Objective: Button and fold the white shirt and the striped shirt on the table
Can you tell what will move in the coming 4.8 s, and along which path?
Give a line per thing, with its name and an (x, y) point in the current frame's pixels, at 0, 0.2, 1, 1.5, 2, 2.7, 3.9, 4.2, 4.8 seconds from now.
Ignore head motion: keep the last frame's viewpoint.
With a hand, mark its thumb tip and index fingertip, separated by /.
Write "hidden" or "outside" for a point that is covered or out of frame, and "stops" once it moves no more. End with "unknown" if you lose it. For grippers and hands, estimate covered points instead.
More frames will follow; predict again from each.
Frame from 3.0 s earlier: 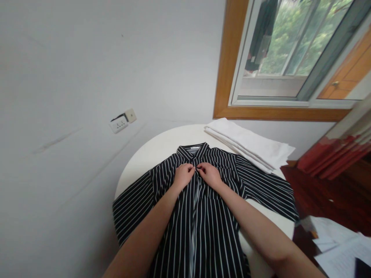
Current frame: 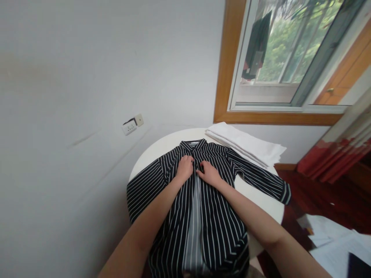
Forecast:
left hand: (191, 163)/(194, 161) (194, 165)/(196, 165) (198, 168)/(197, 169) (196, 164)/(195, 170) stops

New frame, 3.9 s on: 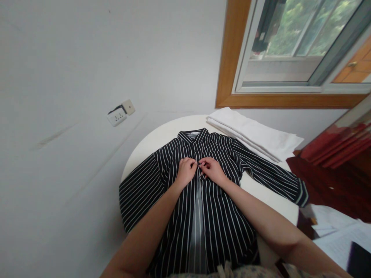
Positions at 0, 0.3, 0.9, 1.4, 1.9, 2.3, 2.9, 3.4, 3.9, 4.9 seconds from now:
left hand: (195, 162)/(197, 165) (194, 162)/(196, 165) (196, 162)/(196, 165) (195, 163)/(195, 164) (195, 164)/(195, 165) (195, 164)/(195, 165) (196, 163)/(196, 165) (195, 163)/(196, 165) (194, 159)/(194, 163) (191, 156)/(188, 149)
right hand: (200, 166)/(199, 163) (200, 165)/(199, 165) (202, 167)/(198, 165) (202, 167)/(198, 164) (202, 166)/(199, 164) (202, 166)/(199, 165) (203, 166)/(199, 164) (202, 166)/(199, 163) (203, 166)/(199, 163) (206, 163)/(207, 153)

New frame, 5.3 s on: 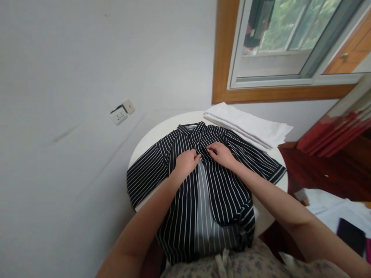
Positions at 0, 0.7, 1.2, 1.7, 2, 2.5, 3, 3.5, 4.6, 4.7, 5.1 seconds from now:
left hand: (199, 155)/(195, 157) (195, 163)/(195, 165) (194, 159)/(196, 157) (194, 164)/(196, 163) (194, 163)/(196, 164) (198, 165)/(196, 166) (200, 162)/(199, 166) stops
right hand: (208, 152)/(206, 149) (209, 162)/(208, 162) (206, 159)/(206, 160) (205, 163)/(204, 162) (205, 164)/(204, 162) (205, 164)/(204, 162) (204, 164)/(206, 162) (205, 164)/(203, 162) stops

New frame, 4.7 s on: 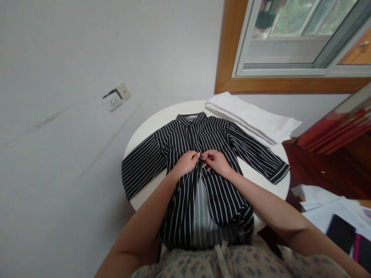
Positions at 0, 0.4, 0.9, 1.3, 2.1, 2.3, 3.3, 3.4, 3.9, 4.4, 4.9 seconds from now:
left hand: (199, 154)/(198, 161) (199, 156)/(198, 161) (197, 156)/(198, 161) (197, 157)/(198, 161) (198, 157)/(198, 160) (198, 157)/(198, 160) (198, 157)/(199, 159) (199, 157)/(199, 159) (199, 156)/(200, 157) (196, 154)/(196, 155) (192, 146)/(193, 147)

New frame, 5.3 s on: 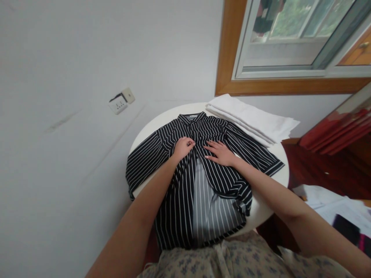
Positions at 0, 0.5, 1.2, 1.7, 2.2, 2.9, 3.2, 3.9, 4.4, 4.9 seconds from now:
left hand: (194, 144)/(194, 144) (196, 158)/(198, 160) (198, 161)/(197, 161) (199, 159)/(195, 163) (199, 158)/(198, 160) (197, 160)/(199, 162) (196, 160)/(198, 162) stops
right hand: (207, 158)/(204, 148) (202, 160)/(200, 157) (204, 159)/(202, 159) (205, 157)/(204, 157) (201, 157)/(201, 156) (201, 159)/(200, 159) (201, 161)/(200, 160) (200, 160)/(199, 159) (200, 161)/(200, 158) (199, 157)/(202, 162)

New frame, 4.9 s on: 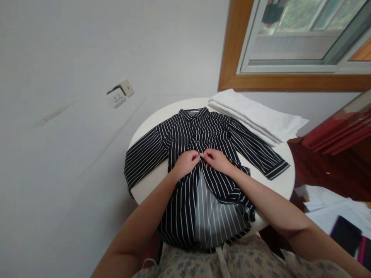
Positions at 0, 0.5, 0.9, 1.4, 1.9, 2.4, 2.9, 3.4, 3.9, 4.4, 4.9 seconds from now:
left hand: (198, 157)/(198, 162) (198, 157)/(197, 162) (197, 155)/(198, 156) (197, 169)/(190, 169) (192, 143)/(187, 146) (193, 145)/(195, 143) (189, 153)/(187, 153) (184, 161)/(187, 155) (198, 143)/(202, 139) (194, 150)/(201, 142) (196, 148)/(200, 146)
right hand: (201, 155)/(205, 161) (201, 153)/(205, 160) (201, 153)/(203, 158) (213, 162)/(214, 154) (213, 141)/(214, 141) (206, 143)/(203, 142) (197, 158)/(202, 154) (204, 159)/(203, 156) (212, 146)/(210, 145) (211, 146)/(208, 146) (210, 147)/(209, 148)

